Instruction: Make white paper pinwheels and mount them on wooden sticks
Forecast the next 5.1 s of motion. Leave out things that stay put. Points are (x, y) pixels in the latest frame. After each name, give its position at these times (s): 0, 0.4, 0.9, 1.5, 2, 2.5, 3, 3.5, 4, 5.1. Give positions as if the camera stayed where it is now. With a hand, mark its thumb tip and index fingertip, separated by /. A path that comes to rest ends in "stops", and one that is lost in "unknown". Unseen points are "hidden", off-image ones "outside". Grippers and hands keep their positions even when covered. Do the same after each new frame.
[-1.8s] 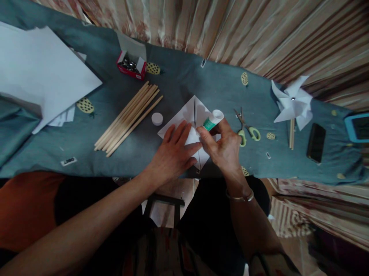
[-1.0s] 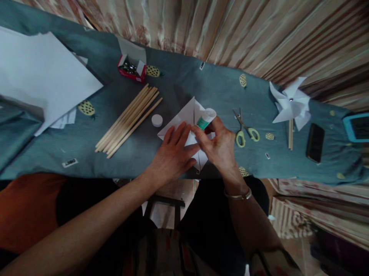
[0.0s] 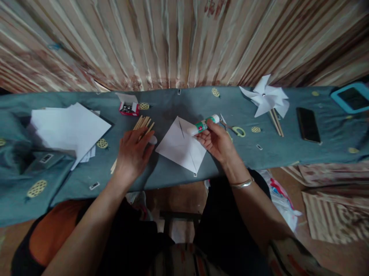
green and white glue stick: (203, 126) (200, 127) (189, 135) (187, 136) (184, 138) (176, 144) (113, 137) (115, 141) stops
white glue stick cap: (152, 140) (153, 137) (166, 141) (168, 142) (169, 142) (162, 149) (102, 145) (105, 151) stops
left hand: (153, 145)/(155, 133) (158, 141)/(156, 133) (174, 147)/(168, 136) (175, 148)/(169, 136) (173, 149)/(168, 138) (173, 153)/(169, 143) (109, 147)/(104, 138) (168, 166)/(171, 160) (184, 166)/(184, 159) (182, 158)/(183, 159)
right hand: (205, 118)/(200, 125) (202, 121)/(201, 126) (190, 133)/(190, 134) (189, 135)/(190, 134) (187, 139)/(187, 136) (180, 146)/(179, 140) (190, 138)/(185, 133) (198, 138)/(194, 137) (201, 148)/(191, 147) (191, 151)/(191, 153)

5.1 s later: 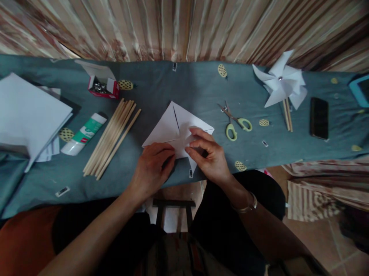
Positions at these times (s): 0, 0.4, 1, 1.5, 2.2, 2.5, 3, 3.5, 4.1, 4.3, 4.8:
left hand: (175, 157)/(177, 157) (175, 156)/(181, 154) (175, 154)/(179, 153) (175, 153)/(178, 152) (175, 154)/(178, 153) (176, 155)/(178, 154) (175, 157)/(178, 152) (176, 156)/(178, 152) (157, 147)/(166, 143) (161, 150)/(170, 144) (179, 168)/(178, 165)
right hand: (187, 149)/(187, 151) (184, 146)/(184, 147) (189, 147)/(184, 145) (189, 149)/(179, 145) (188, 148)/(178, 141) (185, 151)/(176, 141) (181, 152)/(171, 139) (198, 144)/(188, 126) (202, 138)/(203, 124) (198, 145)/(201, 130) (202, 143)/(199, 138)

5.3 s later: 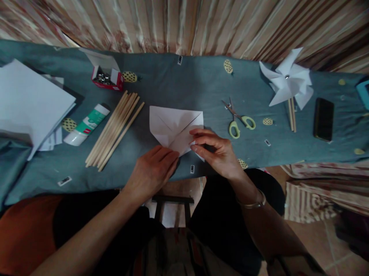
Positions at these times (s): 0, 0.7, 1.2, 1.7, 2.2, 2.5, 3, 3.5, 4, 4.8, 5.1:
white slit paper square for a pinwheel: (176, 134) (176, 134) (176, 134) (176, 135) (176, 135) (176, 135) (176, 135) (176, 135) (176, 134) (173, 126) (172, 126)
left hand: (178, 160)/(179, 158) (178, 162)/(183, 157) (178, 162)/(183, 157) (179, 162)/(184, 158) (179, 162)/(184, 158) (178, 162)/(183, 158) (179, 162)/(181, 160) (178, 162)/(182, 158) (177, 163)/(182, 156) (149, 139)/(163, 130) (181, 159)/(182, 151)
right hand: (192, 147)/(190, 147) (182, 143)/(182, 143) (183, 142)/(182, 145) (184, 143)/(182, 146) (185, 145)/(173, 140) (183, 146)/(173, 140) (182, 151)/(169, 140) (186, 152)/(173, 138) (196, 114)/(196, 96) (207, 124)/(203, 115) (204, 126)/(201, 109)

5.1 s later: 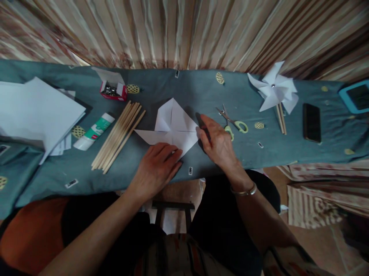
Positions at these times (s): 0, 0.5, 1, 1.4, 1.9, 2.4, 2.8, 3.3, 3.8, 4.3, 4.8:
white slit paper square for a pinwheel: (171, 131) (172, 136) (171, 135) (172, 137) stops
left hand: (179, 161)/(180, 154) (176, 160)/(175, 157) (174, 160)/(174, 162) (175, 162)/(175, 165) (180, 167)/(178, 167) (178, 168)/(183, 159) (177, 168)/(181, 160) stops
right hand: (200, 130)/(197, 115) (201, 142)/(197, 132) (204, 140)/(199, 131) (201, 155)/(191, 145) (190, 153)/(187, 152) (179, 145)/(178, 146) (174, 145)/(176, 143) (174, 142)/(174, 143) (175, 143)/(173, 142) (174, 142)/(174, 142) (176, 146)/(167, 145)

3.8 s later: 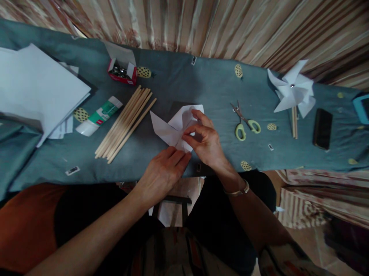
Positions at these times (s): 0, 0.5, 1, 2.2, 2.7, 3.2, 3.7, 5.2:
white slit paper square for a pinwheel: (180, 132) (180, 132) (180, 132) (180, 131) (182, 132) (176, 126) (171, 126) (191, 139)
left hand: (185, 163)/(190, 156) (185, 163)/(190, 157) (186, 163)/(189, 157) (184, 162)/(188, 157) (184, 162)/(190, 152) (150, 145)/(159, 136) (172, 160)/(180, 147) (188, 165)/(193, 163)
right hand: (184, 136)/(183, 136) (183, 136)/(183, 136) (187, 140)/(177, 138) (193, 148)/(180, 135) (202, 118)/(204, 100) (210, 118)/(210, 103) (199, 120)/(199, 99) (220, 156)/(213, 148)

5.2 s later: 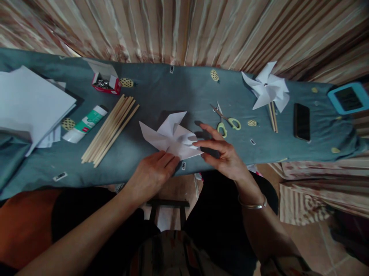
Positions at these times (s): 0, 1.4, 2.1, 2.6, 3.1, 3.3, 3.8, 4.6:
left hand: (171, 164)/(177, 162) (174, 169)/(180, 163) (174, 168)/(180, 162) (175, 168)/(179, 163) (174, 169)/(180, 163) (174, 168)/(179, 164) (174, 169)/(179, 166) (146, 148)/(150, 146)
right hand: (200, 153)/(192, 146) (178, 147)/(175, 147) (179, 146)/(179, 147) (179, 148)/(175, 147) (179, 148)/(173, 146) (179, 149)/(172, 144) (179, 150)/(171, 145) (180, 156)/(169, 144)

